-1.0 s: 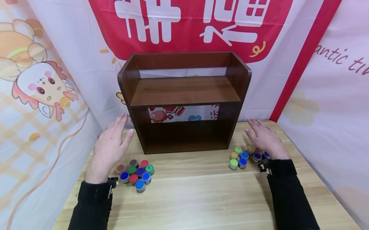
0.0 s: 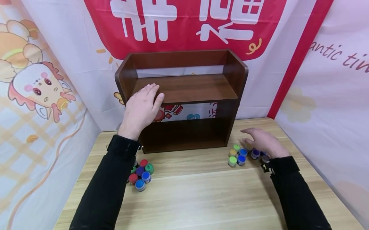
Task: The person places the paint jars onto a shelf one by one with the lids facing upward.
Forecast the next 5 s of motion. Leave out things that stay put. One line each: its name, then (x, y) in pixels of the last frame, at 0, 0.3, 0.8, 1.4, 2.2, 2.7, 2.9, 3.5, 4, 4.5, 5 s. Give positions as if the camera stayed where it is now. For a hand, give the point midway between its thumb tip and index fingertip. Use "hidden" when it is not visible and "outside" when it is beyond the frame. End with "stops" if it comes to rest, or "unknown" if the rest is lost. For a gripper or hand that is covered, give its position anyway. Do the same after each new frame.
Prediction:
ochre yellow paint jar: (249, 147) (249, 147) (248, 146) (238, 146) (214, 144) hidden hidden hidden (220, 139) stops
right hand: (238, 136) (242, 143) (242, 147) (234, 148) (210, 146) (214, 139) (215, 139) (213, 144) (224, 155) (229, 160) (221, 164)

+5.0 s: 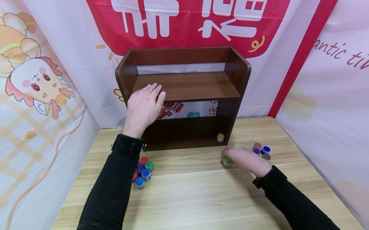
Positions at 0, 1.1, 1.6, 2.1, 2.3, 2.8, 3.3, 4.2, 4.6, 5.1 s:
lime green paint jar: (227, 160) (212, 142) (212, 136) stops
right hand: (221, 163) (208, 144) (207, 137) (211, 137) (212, 137) (211, 137) (217, 143) (230, 152) (236, 155) (237, 161)

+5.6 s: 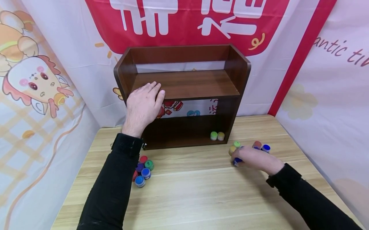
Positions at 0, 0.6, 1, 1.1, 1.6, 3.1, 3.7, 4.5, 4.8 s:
dark blue paint jar: (237, 162) (230, 156) (221, 147) (219, 145) (212, 140) (206, 135) stops
right hand: (232, 165) (224, 158) (214, 151) (213, 149) (208, 141) (203, 136) (202, 137) (202, 138) (207, 140)

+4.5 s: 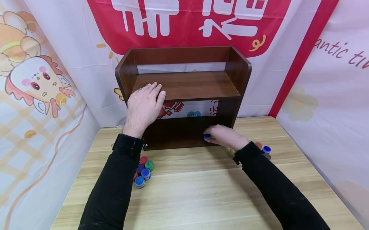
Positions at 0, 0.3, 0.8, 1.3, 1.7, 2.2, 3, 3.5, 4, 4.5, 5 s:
medium blue paint jar: hidden hidden (243, 154) (243, 154) (243, 154) (244, 153) (246, 155) (247, 156) (240, 153) (228, 146) (215, 138)
right hand: (203, 138) (207, 140) (218, 145) (230, 146) (237, 149) (239, 154) (242, 155) (242, 158) (235, 155) (222, 148) (211, 140)

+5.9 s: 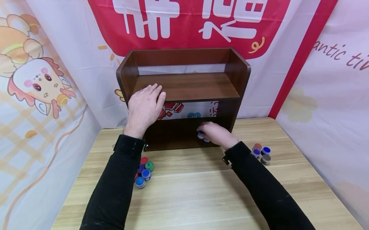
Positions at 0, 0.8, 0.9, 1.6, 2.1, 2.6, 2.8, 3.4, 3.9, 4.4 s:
right hand: (197, 135) (195, 136) (195, 137) (197, 138) (203, 140) (213, 144) (217, 146) (229, 146) (231, 150) (233, 146)

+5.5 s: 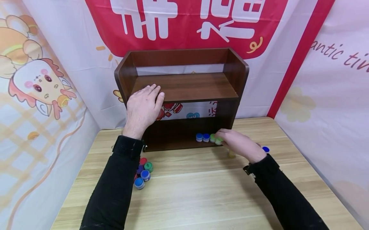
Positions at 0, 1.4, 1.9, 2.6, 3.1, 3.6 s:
light green paint jar: (219, 141) (195, 157) (196, 162) (195, 155) (196, 158) (192, 146)
right hand: (215, 142) (190, 144) (190, 165) (190, 158) (190, 161) (187, 148)

